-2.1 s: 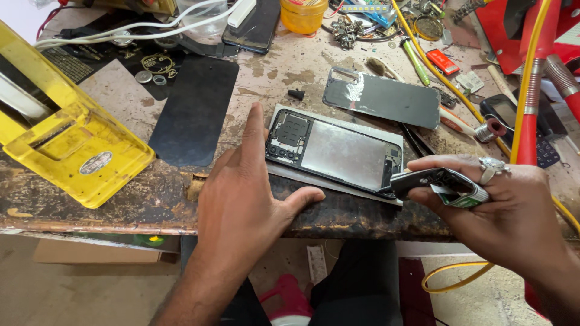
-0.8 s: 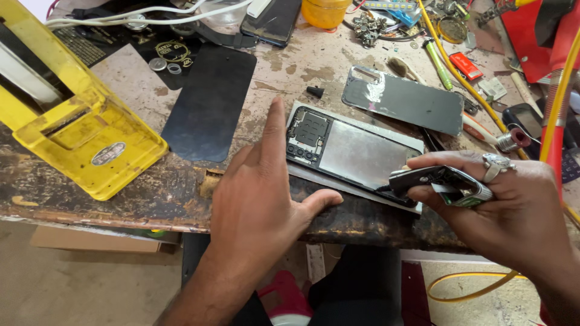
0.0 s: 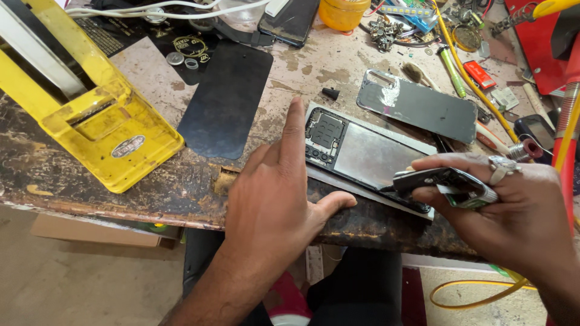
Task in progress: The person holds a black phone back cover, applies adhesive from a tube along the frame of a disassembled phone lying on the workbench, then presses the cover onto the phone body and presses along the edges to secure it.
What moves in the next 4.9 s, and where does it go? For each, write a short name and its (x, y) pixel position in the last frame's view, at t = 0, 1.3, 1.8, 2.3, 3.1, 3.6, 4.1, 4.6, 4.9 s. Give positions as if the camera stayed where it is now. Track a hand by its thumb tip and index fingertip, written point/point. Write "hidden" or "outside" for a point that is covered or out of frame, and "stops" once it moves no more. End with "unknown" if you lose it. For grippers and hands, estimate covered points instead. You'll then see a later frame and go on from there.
black and green adhesive tube: (444, 184) (417, 166) (397, 155) (381, 147) (365, 135) (499, 86) (390, 101) (373, 101) (454, 77)
left hand: (356, 210)/(289, 99) (359, 210)/(294, 99) (359, 206)/(293, 95) (359, 209)/(287, 93) (356, 205)/(274, 88) (356, 206)/(273, 90) (350, 198)/(267, 91) stops
right hand: (420, 197)/(422, 165) (396, 183)/(397, 151) (378, 172)/(380, 144) (361, 167)/(366, 141) (345, 153)/(346, 119) (516, 82)/(482, 73) (368, 120)/(369, 94) (352, 118)/(356, 90) (417, 96)/(422, 69)

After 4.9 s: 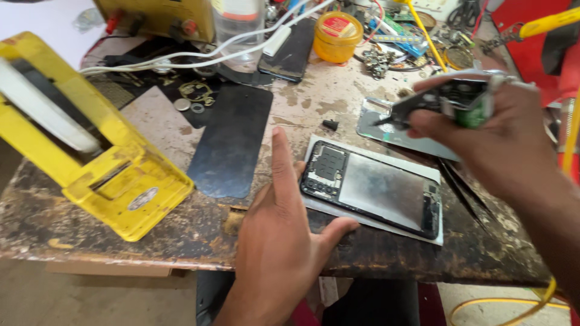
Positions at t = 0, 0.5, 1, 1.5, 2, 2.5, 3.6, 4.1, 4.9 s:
black and green adhesive tube: (446, 101) (509, 184) (508, 197) (507, 200) (502, 185) (410, 133) (394, 130) (406, 132) (416, 138)
right hand: (412, 120)/(415, 94) (479, 189)/(485, 162) (474, 202)/(482, 177) (474, 204)/(480, 182) (473, 191)/(477, 170) (387, 150)/(388, 125) (367, 143)/(371, 119) (380, 146)/(383, 123) (391, 152)/(395, 128)

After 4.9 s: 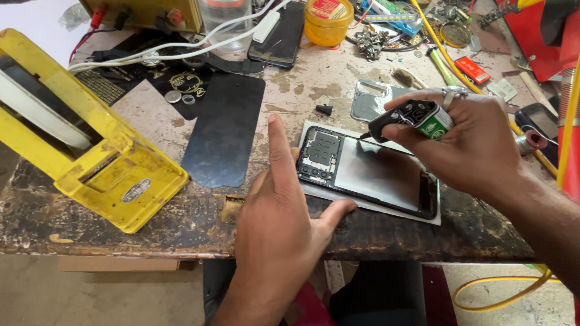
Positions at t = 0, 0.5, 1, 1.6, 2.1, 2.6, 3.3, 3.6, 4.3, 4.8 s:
black and green adhesive tube: (413, 118) (435, 126) (466, 138) (504, 156) (511, 164) (387, 131) (366, 155) (382, 157) (412, 172) (444, 182)
left hand: (354, 208)/(265, 118) (352, 207)/(264, 116) (351, 209)/(260, 114) (346, 210)/(257, 116) (352, 219)/(258, 117) (351, 213)/(255, 115) (350, 205)/(259, 115) (348, 204)/(257, 116) stops
right hand: (388, 134)/(392, 110) (409, 142)/(413, 118) (437, 153)/(442, 127) (470, 161)/(475, 141) (476, 171)/(477, 143) (354, 156)/(352, 128) (343, 173)/(344, 145) (360, 176)/(361, 149) (385, 187)/(385, 157) (415, 195)/(418, 165)

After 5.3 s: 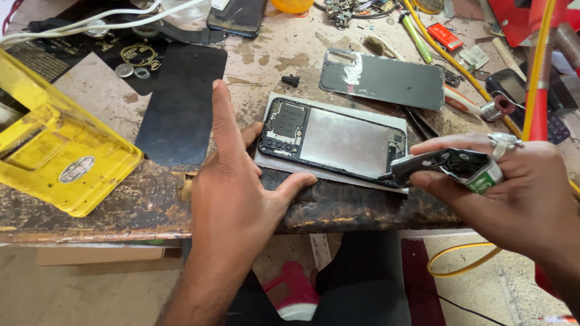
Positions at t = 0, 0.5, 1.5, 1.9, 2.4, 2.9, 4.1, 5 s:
black and green adhesive tube: (450, 167) (475, 174) (396, 217) (372, 243) (368, 239) (375, 220) (268, 31) outside
left hand: (314, 182)/(207, 89) (308, 181)/(204, 90) (405, 191)/(418, 160) (378, 184)/(414, 211) (386, 194)/(412, 191) (393, 218)/(398, 177) (298, 45)/(280, 12) outside
right hand: (418, 179)/(418, 152) (446, 187)/(449, 161) (434, 194)/(424, 140) (416, 226)/(404, 177) (419, 224)/(439, 160) (444, 239)/(401, 163) (394, 247)/(438, 173) (296, 92)/(298, 82)

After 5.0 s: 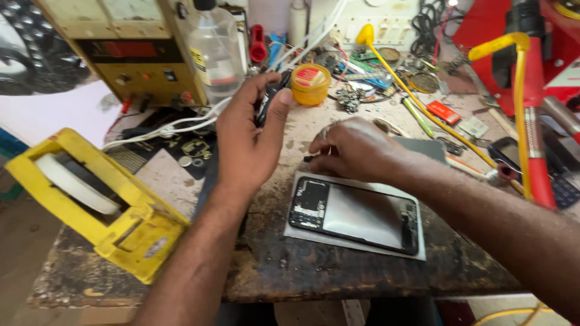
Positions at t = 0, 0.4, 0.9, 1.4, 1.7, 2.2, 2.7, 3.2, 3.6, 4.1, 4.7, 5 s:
black and green adhesive tube: (269, 101) (274, 103) (277, 112) (269, 109) (287, 114) (295, 118) (306, 129) (307, 129) (310, 130) (312, 133) (322, 145) (326, 144)
small black tube cap: (309, 158) (344, 111) (324, 110) (300, 110) (322, 122) (352, 79) (341, 87) (340, 90) (339, 99) (325, 120) (328, 136) (331, 135)
left hand: (287, 95)/(277, 80) (294, 100)/(285, 93) (305, 110)/(294, 95) (298, 101)/(289, 92) (322, 116)/(311, 104) (315, 113)/(319, 114) (337, 141)/(326, 123) (339, 141)/(327, 122) (348, 145)/(320, 117) (334, 136)/(314, 117) (325, 152)/(316, 128) (321, 155)/(317, 131)
right hand: (318, 165)/(319, 155) (352, 121)/(348, 113) (317, 113)/(309, 113) (348, 115)/(336, 149) (351, 183)/(351, 165) (357, 98)/(351, 79) (354, 93)/(347, 78) (349, 100)/(346, 82) (346, 110)/(345, 91) (344, 122)/(343, 113) (341, 129)/(349, 130) (338, 137)/(344, 131)

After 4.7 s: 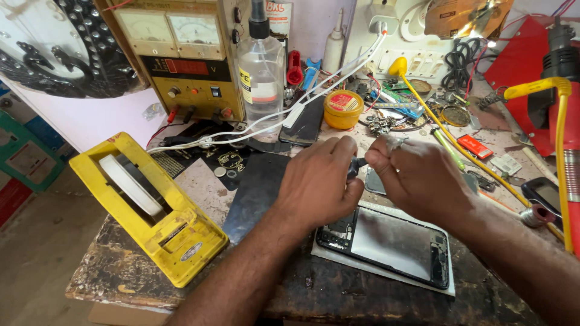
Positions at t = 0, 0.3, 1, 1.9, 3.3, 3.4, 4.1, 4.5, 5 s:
black and green adhesive tube: (351, 169) (356, 169) (351, 138) hidden (332, 145) (332, 145) hidden hidden hidden
small black tube cap: (362, 162) (366, 162) (371, 139) hidden hidden hidden hidden hidden hidden
black phone back cover: (419, 185) (419, 185) (420, 184) (399, 153) (395, 158) (392, 160) (365, 133) (357, 129) (367, 136)
left hand: (354, 177)/(347, 153) (350, 180)/(349, 156) (336, 135)/(330, 134) (341, 136)/(347, 136) (304, 111)/(313, 104) (326, 121)/(326, 107) (304, 107)/(311, 106) (302, 107)/(306, 103) (311, 115)/(313, 108)
right hand: (371, 156)/(379, 157) (368, 163)/(374, 159) (418, 182)/(426, 137) (430, 156)/(424, 138) (429, 162)/(424, 145) (424, 165)/(419, 148) (423, 158)/(415, 159) (430, 154)/(416, 151) (426, 155)/(427, 163)

